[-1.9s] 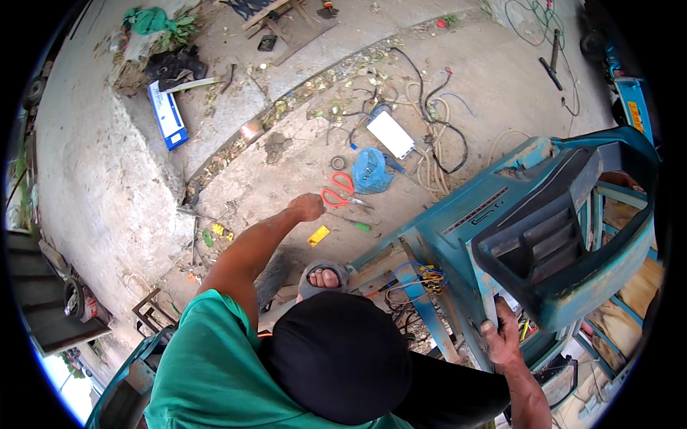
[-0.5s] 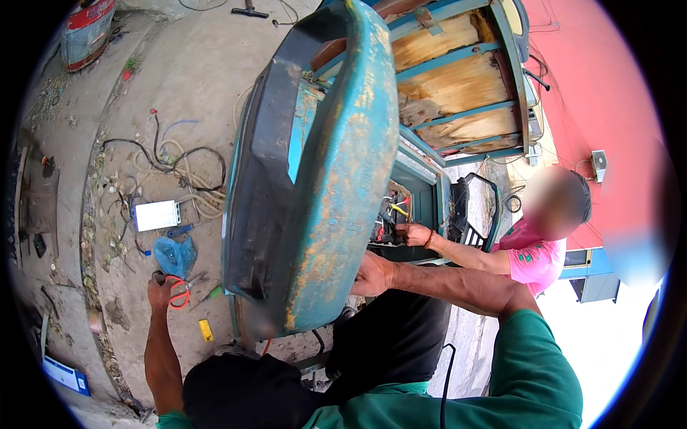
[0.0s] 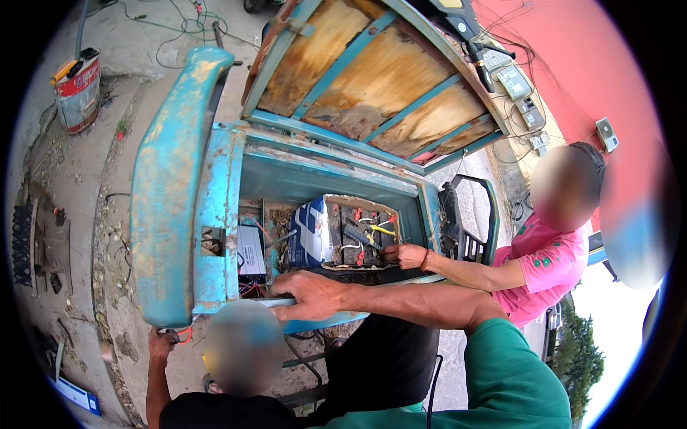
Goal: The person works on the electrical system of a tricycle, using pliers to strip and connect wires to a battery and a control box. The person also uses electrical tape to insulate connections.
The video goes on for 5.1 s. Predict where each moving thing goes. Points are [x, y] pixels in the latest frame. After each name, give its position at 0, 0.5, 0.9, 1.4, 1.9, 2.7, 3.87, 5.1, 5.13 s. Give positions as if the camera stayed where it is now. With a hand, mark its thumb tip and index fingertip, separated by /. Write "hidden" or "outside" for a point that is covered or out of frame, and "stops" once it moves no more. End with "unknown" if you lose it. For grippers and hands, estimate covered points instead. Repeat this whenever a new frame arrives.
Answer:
roll of black electrical tape: [172, 337] [157, 380] [296, 285] [319, 241] [321, 237] [314, 248] [303, 236] hidden hidden
left hand: [171, 334]/[165, 323] [153, 395]/[145, 374] [283, 305]/[288, 277] [298, 257]/[296, 242] [307, 248]/[296, 242] [291, 239]/[285, 243] [311, 251]/[287, 227] [257, 275]/[249, 264] [256, 275]/[248, 265]
right hand: [271, 316]/[275, 302] [301, 272]/[290, 267] [317, 258]/[296, 254] [326, 251]/[308, 240] [320, 260]/[316, 240] [321, 262]/[317, 256] [307, 231]/[299, 228] [263, 286]/[256, 281] [263, 286]/[255, 281]

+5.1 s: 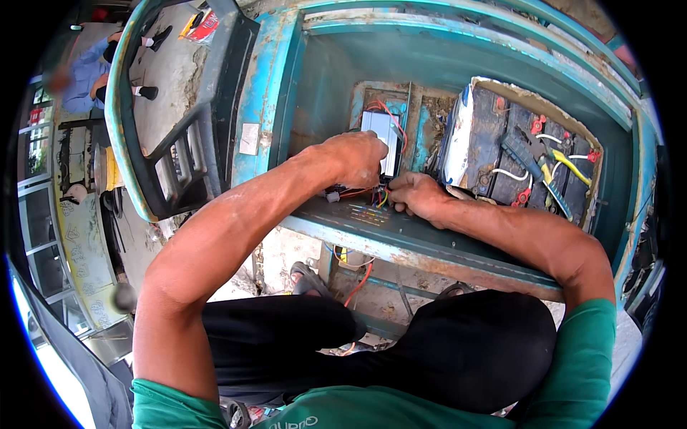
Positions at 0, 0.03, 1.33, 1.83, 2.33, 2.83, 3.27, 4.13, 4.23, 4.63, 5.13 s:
roll of black electrical tape: hidden hidden [386, 180] [382, 181] [378, 181] [373, 182] [379, 196] stops
left hand: [369, 180]/[368, 165] [369, 180]/[368, 165] [375, 187]/[375, 166] [378, 187]/[375, 165] [372, 189]/[363, 176] [373, 200]/[373, 175] [365, 209]/[368, 191] [378, 216]/[376, 193] [378, 216]/[375, 193] [374, 212]/[378, 191] [366, 212]/[377, 193]
right hand: [391, 195]/[391, 186] [390, 195]/[390, 186] [391, 196]/[391, 179] [390, 196]/[389, 183] [374, 195]/[375, 192] [378, 190]/[377, 196] [380, 188]/[378, 199] [385, 184]/[386, 190] stops

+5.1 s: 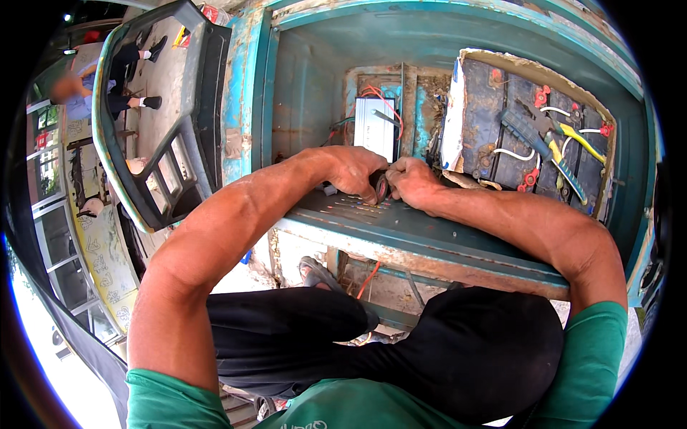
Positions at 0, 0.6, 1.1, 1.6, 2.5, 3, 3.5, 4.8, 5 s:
roll of black electrical tape: [381, 187] [378, 183] [382, 184] [382, 179] [379, 173] [385, 163] [381, 160] [383, 183] [382, 184]
left hand: [366, 204]/[378, 182] [366, 202]/[376, 178] [375, 200]/[381, 173] [376, 202]/[383, 173] [390, 174]/[383, 165] [404, 163]/[392, 156] [382, 155]/[382, 147] [374, 193]/[380, 165] [370, 197]/[377, 172]
right hand: [386, 171]/[388, 178] [377, 180]/[387, 179] [380, 184]/[392, 177] [382, 185]/[390, 176] [379, 188]/[387, 180] [384, 182]/[389, 182] [388, 177]/[391, 178] [391, 172]/[396, 176] [392, 173]/[397, 175]

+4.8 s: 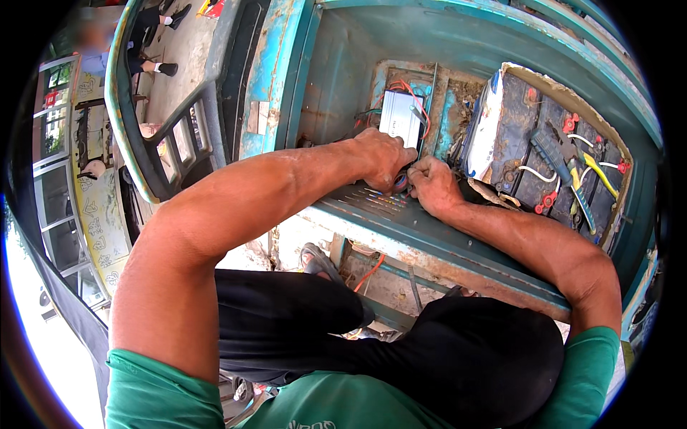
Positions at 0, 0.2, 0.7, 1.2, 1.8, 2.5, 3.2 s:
roll of black electrical tape: [401, 180] [401, 181] [404, 174] [401, 176] [397, 168] [412, 159] [397, 166]
left hand: [391, 189]/[400, 162] [387, 193]/[397, 168] [392, 197]/[396, 170] [388, 189]/[395, 165] [406, 168]/[401, 165] [420, 156]/[415, 154] [389, 171]/[396, 156]

